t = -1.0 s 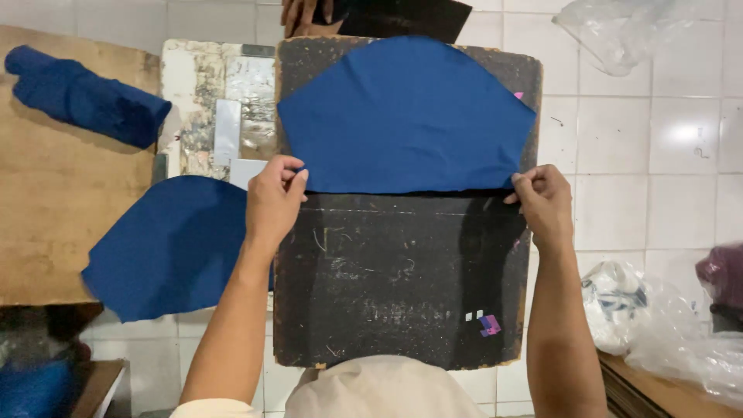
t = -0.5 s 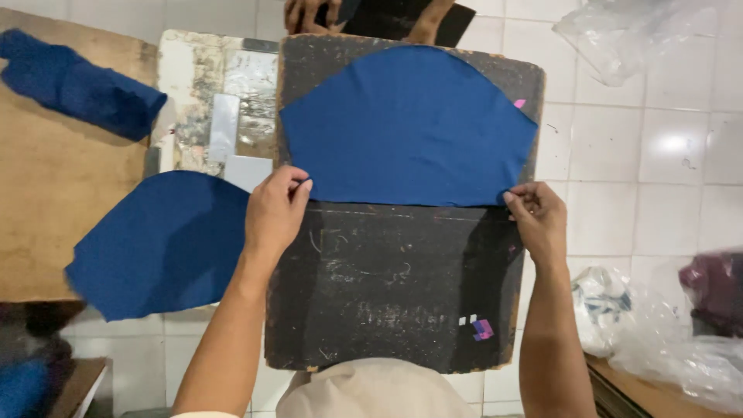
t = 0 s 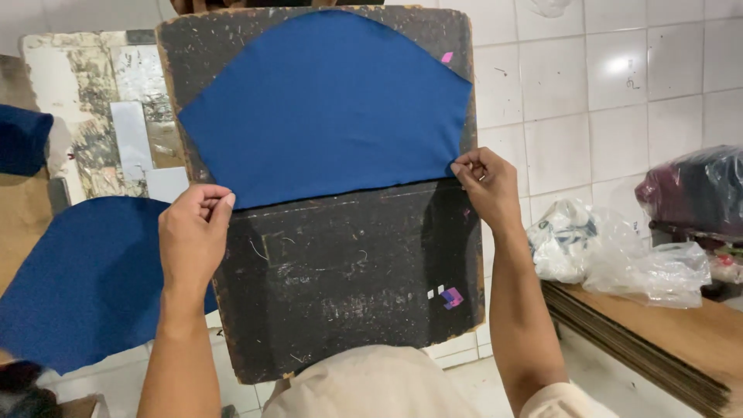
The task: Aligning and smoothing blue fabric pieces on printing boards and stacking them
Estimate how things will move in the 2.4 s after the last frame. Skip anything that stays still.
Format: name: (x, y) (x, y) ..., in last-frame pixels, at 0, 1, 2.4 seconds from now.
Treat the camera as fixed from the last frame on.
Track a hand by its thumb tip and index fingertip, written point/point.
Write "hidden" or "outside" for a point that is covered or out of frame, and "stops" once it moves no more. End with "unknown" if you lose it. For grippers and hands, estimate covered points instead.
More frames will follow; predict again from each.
left hand: (227, 200)/(227, 195) (225, 202)/(223, 200) (232, 122)/(167, 90)
right hand: (456, 169)/(460, 162) (455, 176)/(460, 170) (385, 127)/(383, 80)

